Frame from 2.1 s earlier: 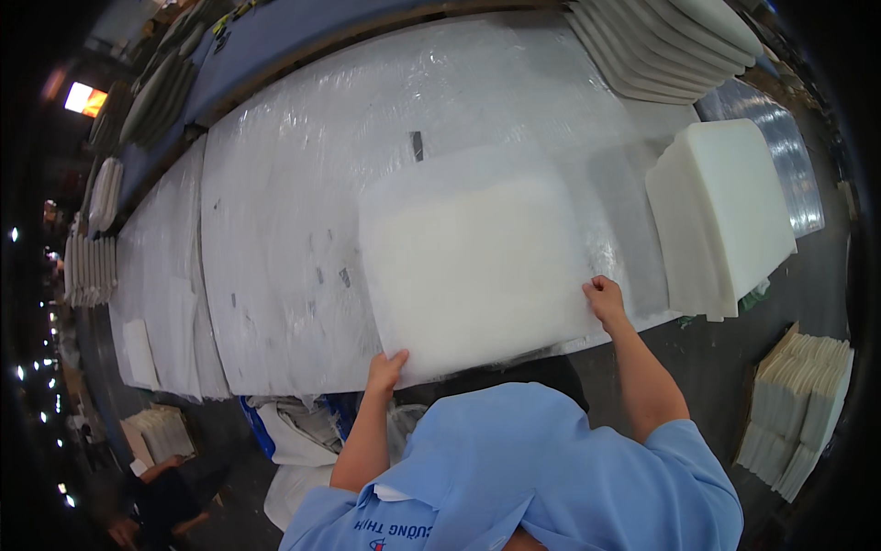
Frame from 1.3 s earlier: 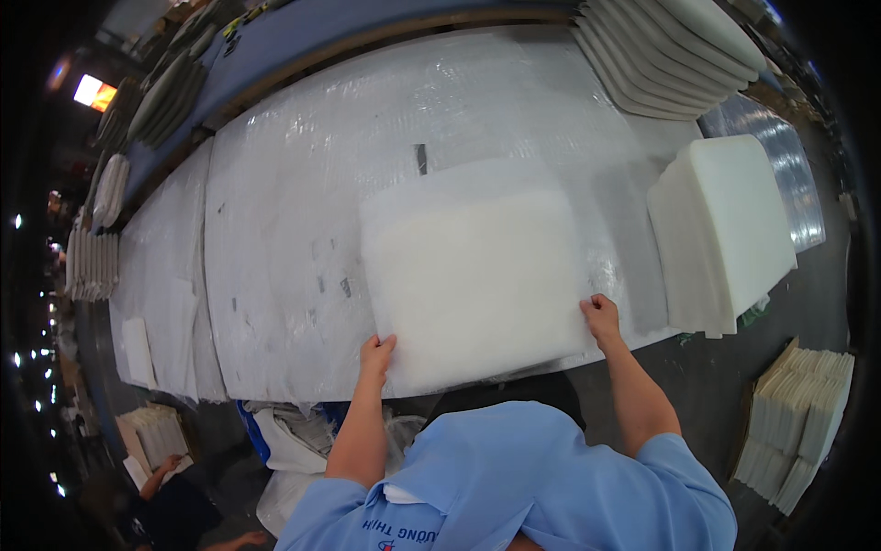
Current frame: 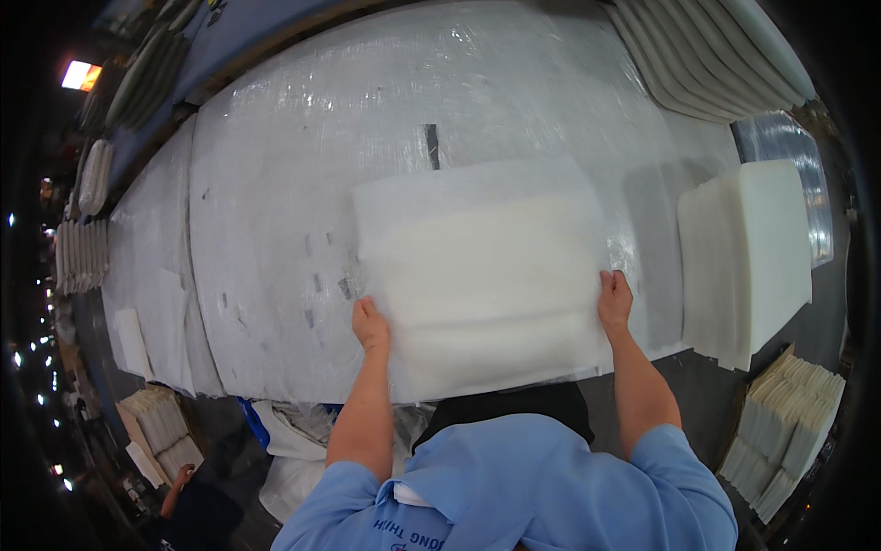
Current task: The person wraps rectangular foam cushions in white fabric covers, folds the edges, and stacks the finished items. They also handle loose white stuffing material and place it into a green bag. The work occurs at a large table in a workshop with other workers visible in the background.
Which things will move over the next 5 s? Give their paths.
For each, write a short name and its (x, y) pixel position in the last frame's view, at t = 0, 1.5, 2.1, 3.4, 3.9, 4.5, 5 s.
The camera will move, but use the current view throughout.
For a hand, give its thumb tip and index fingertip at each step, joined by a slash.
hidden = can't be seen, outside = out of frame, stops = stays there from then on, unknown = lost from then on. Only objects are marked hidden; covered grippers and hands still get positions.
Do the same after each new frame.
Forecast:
left hand: (365, 293)/(372, 303) (399, 353)/(398, 347) (405, 373)/(402, 366) (362, 216)/(363, 228) (351, 223)/(358, 235) (362, 207)/(367, 222) (359, 197)/(361, 209)
right hand: (604, 270)/(608, 281) (597, 325)/(597, 317) (606, 337)/(612, 338) (586, 186)/(593, 206) (595, 190)/(600, 210) (571, 176)/(582, 192) (584, 164)/(589, 181)

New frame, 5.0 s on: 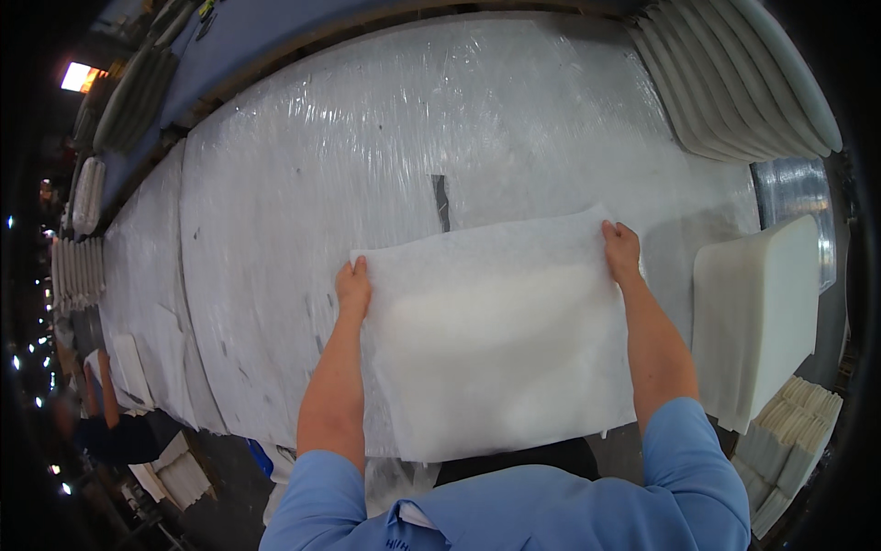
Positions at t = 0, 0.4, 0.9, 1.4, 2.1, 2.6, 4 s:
left hand: (362, 253)/(364, 262) (358, 254)/(371, 264) (356, 294)/(363, 293) (391, 394)/(396, 398) (385, 393)/(398, 399) (386, 396)/(401, 405) (400, 392)/(398, 393)
right hand: (604, 220)/(609, 239) (606, 222)/(601, 240) (613, 274)/(611, 289) (603, 377)/(608, 374) (618, 361)/(618, 366) (619, 359)/(616, 366) (606, 365)/(606, 366)

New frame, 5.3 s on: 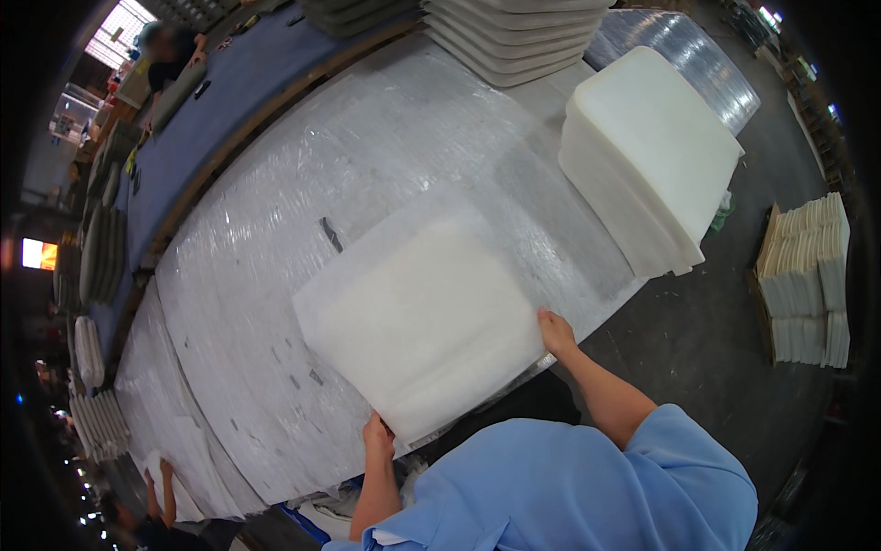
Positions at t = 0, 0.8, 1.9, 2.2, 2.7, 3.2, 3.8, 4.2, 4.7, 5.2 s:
left hand: (373, 400)/(388, 402) (333, 355)/(345, 356) (349, 385)/(361, 385) (354, 378)/(369, 378) (348, 369)/(368, 361) (322, 346)/(332, 344) (318, 338)/(325, 343) (295, 362)/(302, 361) (325, 342)/(343, 344) (322, 331)/(339, 348)
right hand: (540, 306)/(537, 318) (506, 245)/(507, 256) (515, 272)/(518, 270) (503, 268)/(505, 278) (498, 260)/(510, 281) (487, 224)/(491, 231) (486, 227)/(491, 237) (510, 208)/(514, 203) (479, 237)/(483, 247) (472, 216)/(488, 231)

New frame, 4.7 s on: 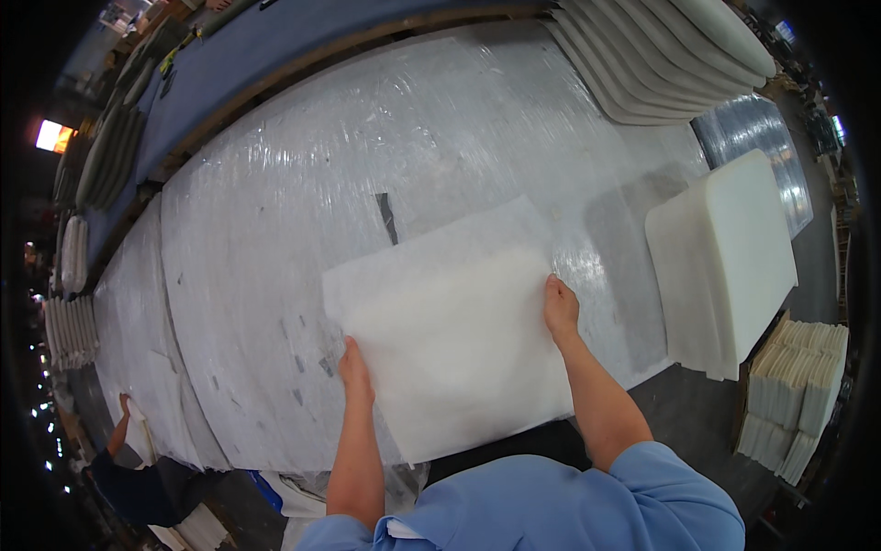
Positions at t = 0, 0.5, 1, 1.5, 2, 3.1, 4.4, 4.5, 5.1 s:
white fabric batting sheet: (449, 331) (457, 332) (459, 334) (457, 339) (457, 339) (454, 336) (382, 465) (381, 469) (391, 491)
rectangular cream foam cushion: (454, 347) (454, 347) (454, 347) (454, 347) (454, 347) (459, 352) (394, 439) (392, 441) (394, 475)
left hand: (347, 335)/(363, 337) (346, 320)/(356, 338) (346, 293)/(347, 294) (340, 339)/(348, 338) (338, 375)/(347, 371) (349, 343)/(365, 345) (389, 457)/(393, 425) (392, 464)/(394, 433) (393, 483)/(388, 455)
right hand: (550, 274)/(545, 281) (550, 250)/(554, 266) (538, 235)/(549, 234) (570, 266)/(570, 265) (592, 277)/(578, 287) (553, 278)/(548, 288) (532, 469)/(518, 450) (516, 462)/(493, 447) (388, 495)/(348, 462)

